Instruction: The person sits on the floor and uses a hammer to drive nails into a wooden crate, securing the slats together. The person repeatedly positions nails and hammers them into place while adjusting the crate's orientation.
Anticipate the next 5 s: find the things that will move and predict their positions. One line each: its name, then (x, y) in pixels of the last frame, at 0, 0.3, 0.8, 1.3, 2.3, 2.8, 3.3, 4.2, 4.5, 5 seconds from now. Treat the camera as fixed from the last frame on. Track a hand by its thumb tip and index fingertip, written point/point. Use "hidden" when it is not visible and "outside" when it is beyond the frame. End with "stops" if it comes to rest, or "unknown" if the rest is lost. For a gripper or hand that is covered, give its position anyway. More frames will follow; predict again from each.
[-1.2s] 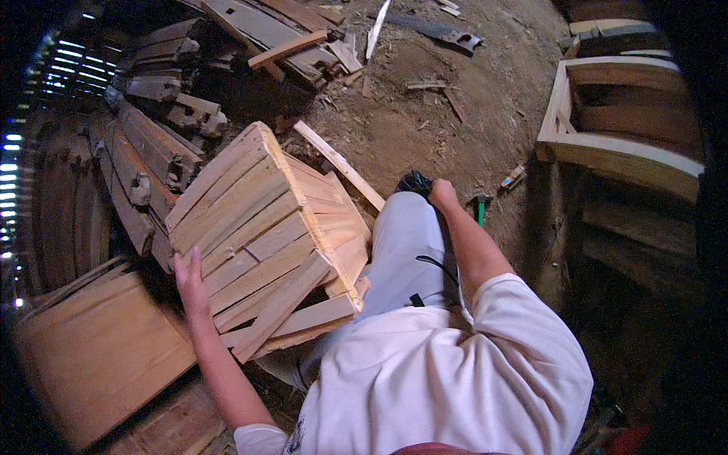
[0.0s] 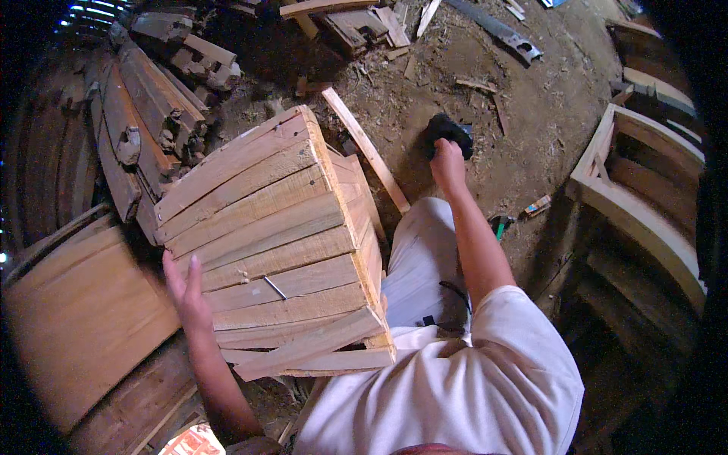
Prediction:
slatted wooden crate: (279, 245) (275, 247) (275, 240) (274, 234) (270, 258) (272, 261) (273, 263) (275, 259) (271, 267) (274, 261)
small black nail bag: (449, 135) (451, 136) (453, 135) (455, 135) (458, 151) stops
grayish wooden slat: (259, 234) (259, 234) (259, 234) (259, 234) (255, 227) (250, 227) (248, 225) (250, 220) (244, 230) (248, 223)
left hand: (191, 260)/(171, 249) (186, 262)/(167, 251) (187, 257)/(171, 242) (188, 248)/(171, 236) (200, 247)/(196, 240) (207, 241)/(194, 246) (211, 233)/(195, 245) (210, 235)/(193, 247) (212, 239)/(193, 254) (208, 237)/(193, 242)
right hand: (443, 150)/(441, 146) (447, 141)/(447, 135) (443, 147)/(443, 142) (447, 145)/(446, 145) (371, 234)/(373, 234) (378, 223)/(375, 222) (376, 213)/(376, 216) (375, 218)/(362, 214) (375, 218)/(363, 217) (376, 216)/(352, 195)

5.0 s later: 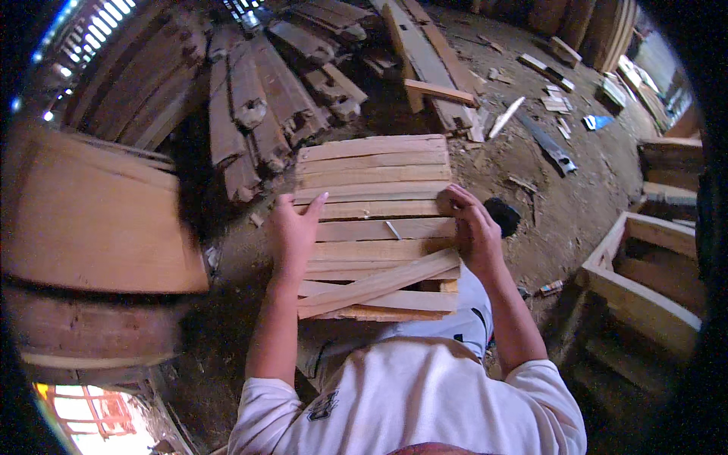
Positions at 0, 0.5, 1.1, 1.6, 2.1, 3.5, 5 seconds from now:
green-handled hammer: (519, 298) (519, 298) (519, 298) (519, 298) hidden hidden (535, 292)
small metal nail: hidden (491, 220) (505, 252) (488, 238) (460, 178) (435, 167) (448, 179)
left hand: (322, 196)/(298, 198) (317, 195)/(291, 200) (403, 200)/(411, 181) (405, 196)/(412, 181) (408, 195)/(413, 180) (442, 181)/(440, 170) (454, 182)/(447, 181)
right hand: (459, 216)/(451, 197) (493, 218)/(491, 214) (505, 249)/(507, 243) (483, 235)/(485, 218) (450, 176)/(450, 166) (447, 181)/(445, 170) (523, 306)/(526, 309)

